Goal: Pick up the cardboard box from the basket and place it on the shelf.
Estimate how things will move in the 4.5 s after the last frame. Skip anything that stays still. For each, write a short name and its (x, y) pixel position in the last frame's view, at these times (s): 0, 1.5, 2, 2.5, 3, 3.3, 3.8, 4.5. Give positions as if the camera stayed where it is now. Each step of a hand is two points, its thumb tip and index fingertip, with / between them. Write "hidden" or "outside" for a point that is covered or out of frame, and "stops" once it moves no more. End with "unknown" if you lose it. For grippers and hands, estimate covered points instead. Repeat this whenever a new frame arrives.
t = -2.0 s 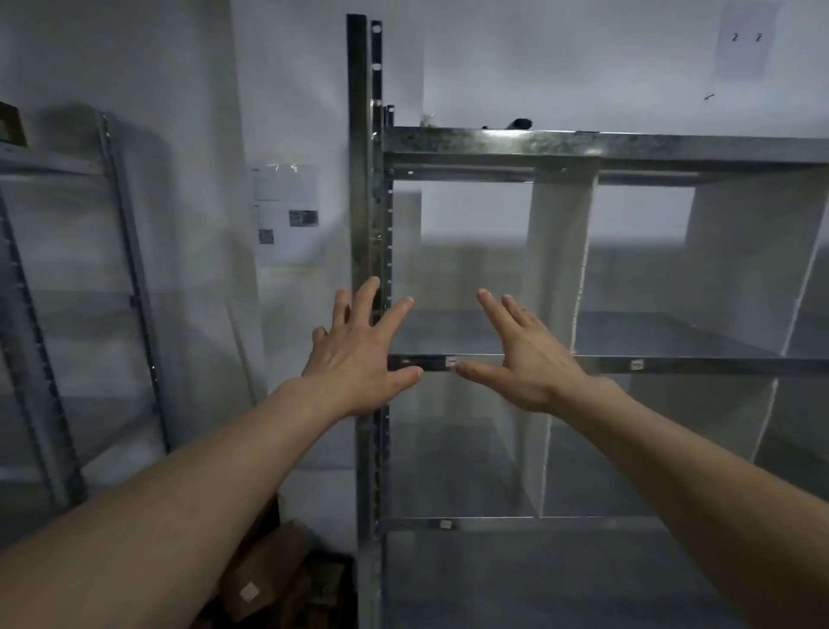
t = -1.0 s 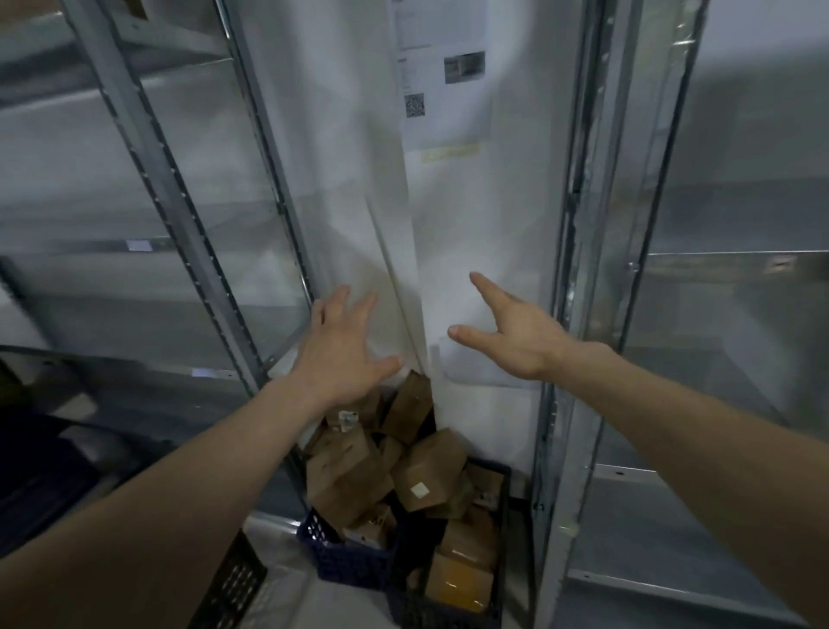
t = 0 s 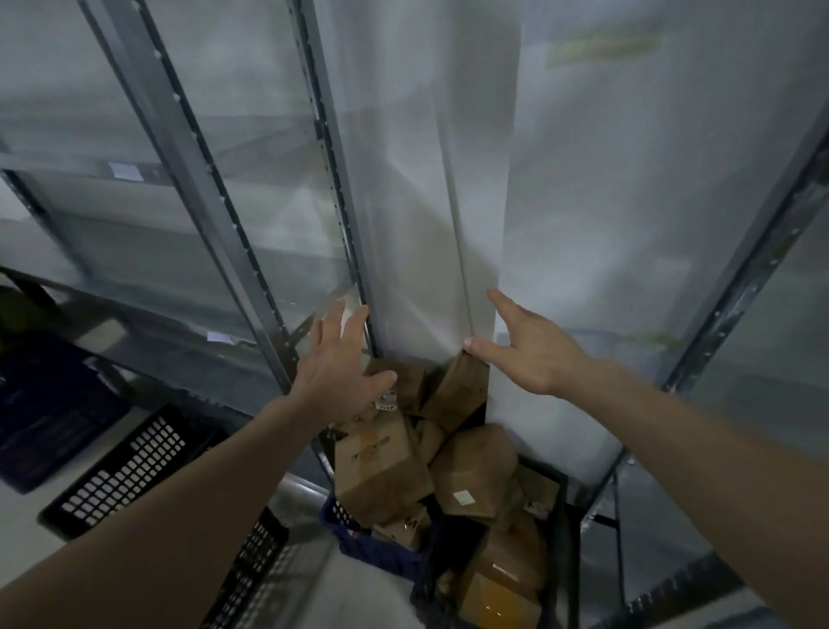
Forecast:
orange-printed taped cardboard box marked 8025: (381, 467) (376, 458) (401, 420) (442, 413) (439, 418) (439, 421) (439, 368) (419, 312)
left hand: (392, 371)/(360, 302) (359, 441)/(347, 447) (359, 385)/(360, 404) (407, 410)/(410, 404) (411, 393)/(404, 399) (405, 416)/(398, 411) (415, 380)/(414, 367) (387, 294)/(384, 295)
right hand: (464, 337)/(490, 284) (398, 439)/(407, 434) (430, 383)/(430, 398) (466, 405)/(472, 401) (464, 402)/(466, 400) (455, 387)/(464, 391) (444, 340)/(470, 319) (413, 319)/(465, 285)

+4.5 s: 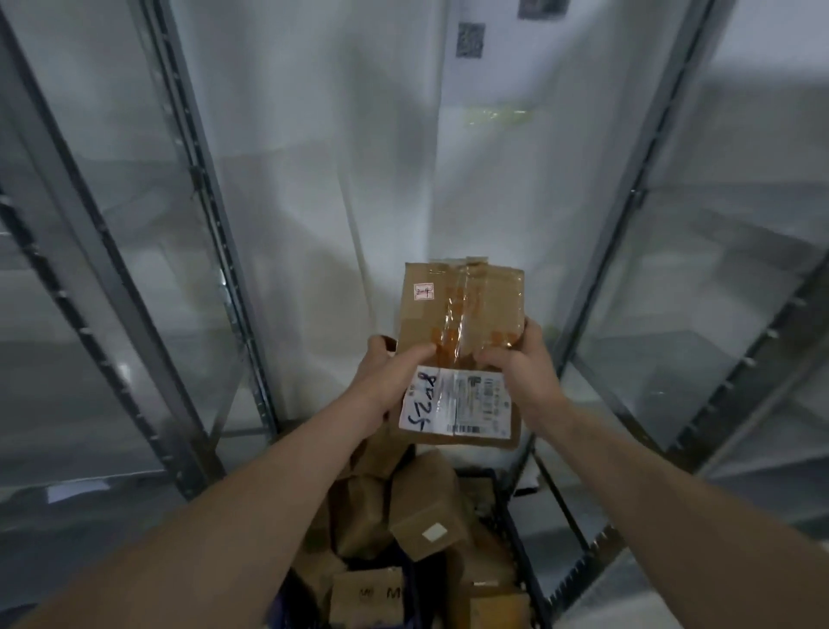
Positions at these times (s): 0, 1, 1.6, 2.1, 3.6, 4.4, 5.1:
orange-printed taped cardboard box marked 8025: (460, 353) outside outside outside outside outside outside
left hand: (432, 343)/(403, 346) outside outside outside outside outside outside
right hand: (472, 359)/(498, 316) outside outside outside outside outside outside

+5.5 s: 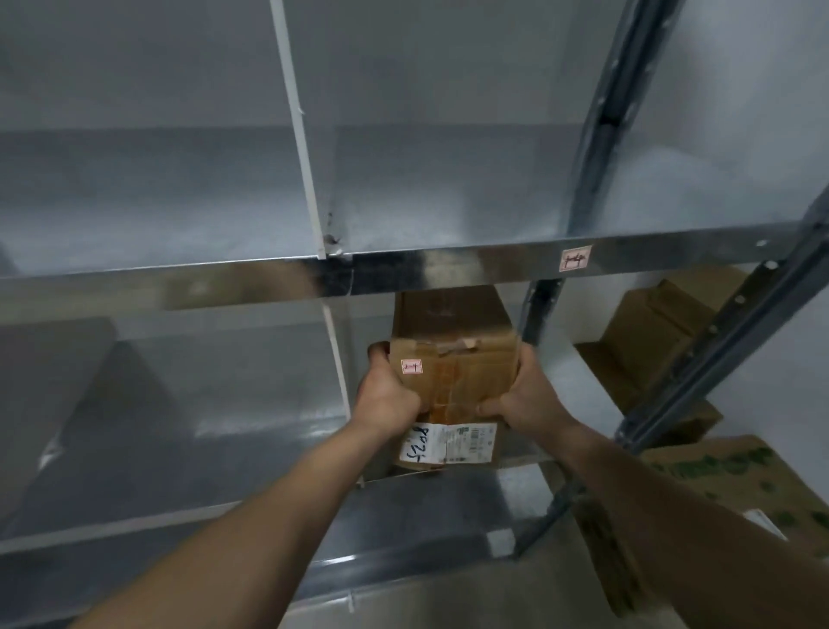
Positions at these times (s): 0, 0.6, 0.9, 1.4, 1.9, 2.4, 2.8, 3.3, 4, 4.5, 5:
orange-printed taped cardboard box marked 8025: (452, 376) (433, 366) (437, 366) (434, 376) (434, 376) hidden hidden hidden hidden hidden hidden
left hand: (429, 402)/(399, 350) (405, 402)/(399, 375) (417, 411)/(414, 395) (432, 479)/(416, 461) outside outside outside unknown
right hand: (470, 412)/(493, 348) (464, 410)/(467, 346) (470, 412)/(472, 343) (502, 485)/(501, 460) outside/(114, 552) outside outside unknown

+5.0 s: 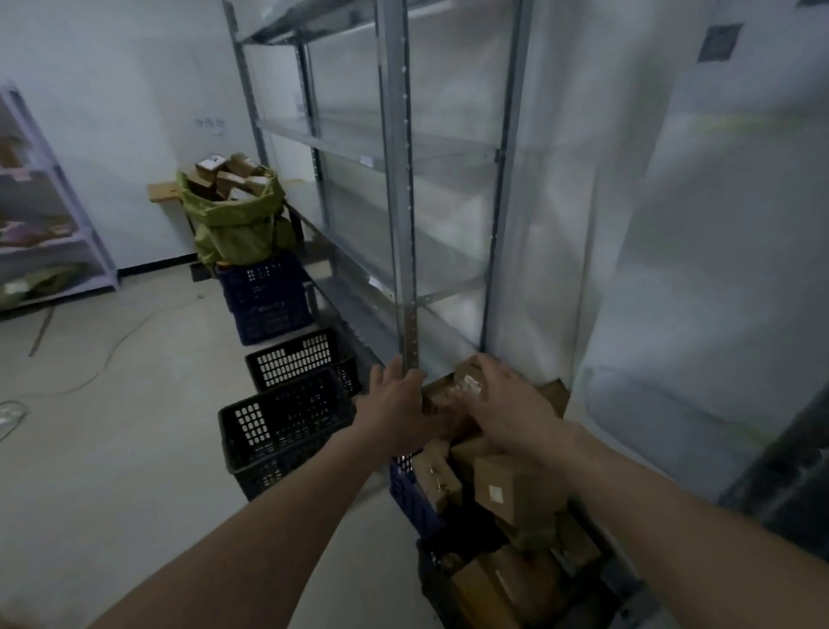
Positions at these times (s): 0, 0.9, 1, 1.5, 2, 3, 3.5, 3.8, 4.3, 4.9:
plain cardboard box with white shipping label: (516, 486) (516, 486) (516, 486) (516, 486) (516, 486) (513, 492) (525, 476) (520, 477) (515, 476) (510, 503)
left hand: (459, 418)/(428, 371) (460, 328)/(460, 308) (467, 325)/(467, 306) (487, 361)/(492, 346) (483, 412)/(483, 407) (502, 450)/(493, 454) (506, 405)/(502, 431) (514, 400)/(508, 428) (506, 425)/(503, 437) (489, 456)/(500, 448)
right hand: (443, 384)/(472, 359) (474, 319)/(502, 311) (483, 318)/(512, 311) (509, 363)/(540, 366) (502, 425)/(531, 430) (524, 478)/(537, 479) (569, 464)/(544, 467) (568, 458)/(543, 457) (536, 460)/(527, 456) (521, 486)/(550, 500)

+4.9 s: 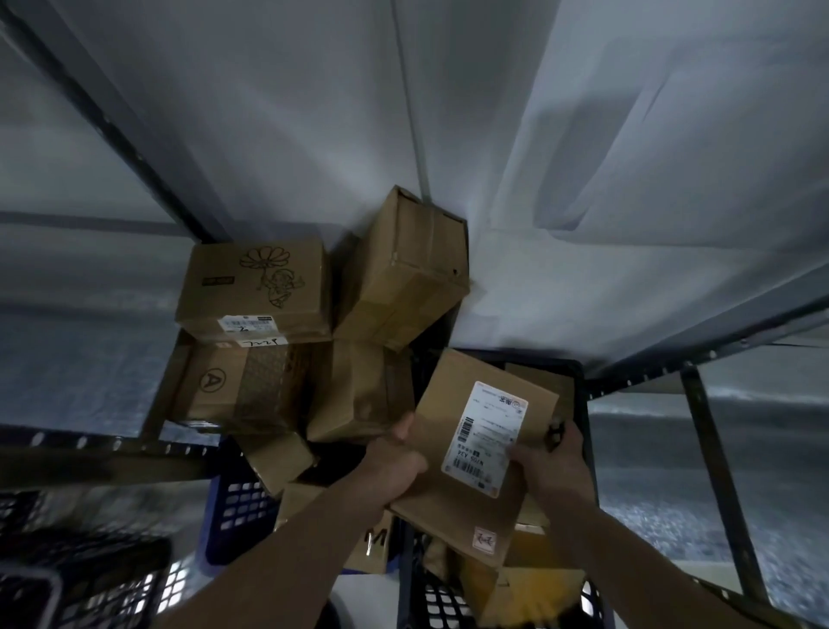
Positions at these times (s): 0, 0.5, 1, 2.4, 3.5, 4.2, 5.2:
plain cardboard box with white shipping label: (474, 454) (470, 438) (438, 439) (505, 278) hidden hidden hidden
left hand: (423, 465)/(411, 410) (389, 406)/(381, 384) (370, 396)/(338, 392) unknown
right hand: (507, 450)/(551, 420) (523, 418)/(541, 425) (481, 447)/(504, 407) unknown

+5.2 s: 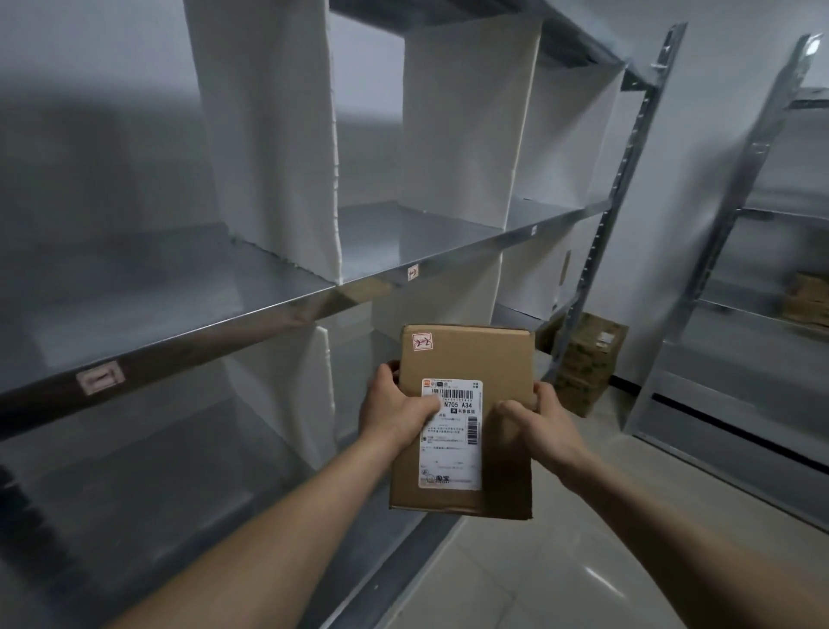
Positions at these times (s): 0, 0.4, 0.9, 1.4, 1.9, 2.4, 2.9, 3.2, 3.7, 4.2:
plain cardboard box with white shipping label: (464, 420) (433, 391) (385, 392) (361, 390) (353, 386) (356, 382) (356, 382) (356, 382) hidden hidden
left hand: (442, 404)/(414, 375) (428, 383)/(397, 366) (385, 405)/(355, 387) (358, 399)/(333, 381) (365, 398)/(332, 382) (409, 414)/(373, 404) (357, 593)/(298, 586) outside unknown
right hand: (493, 400)/(516, 387) (461, 371)/(462, 354) (425, 397)/(410, 366) (402, 388)/(383, 356) (398, 387)/(383, 354) (431, 400)/(423, 375) (390, 561)/(363, 522) outside outside unknown

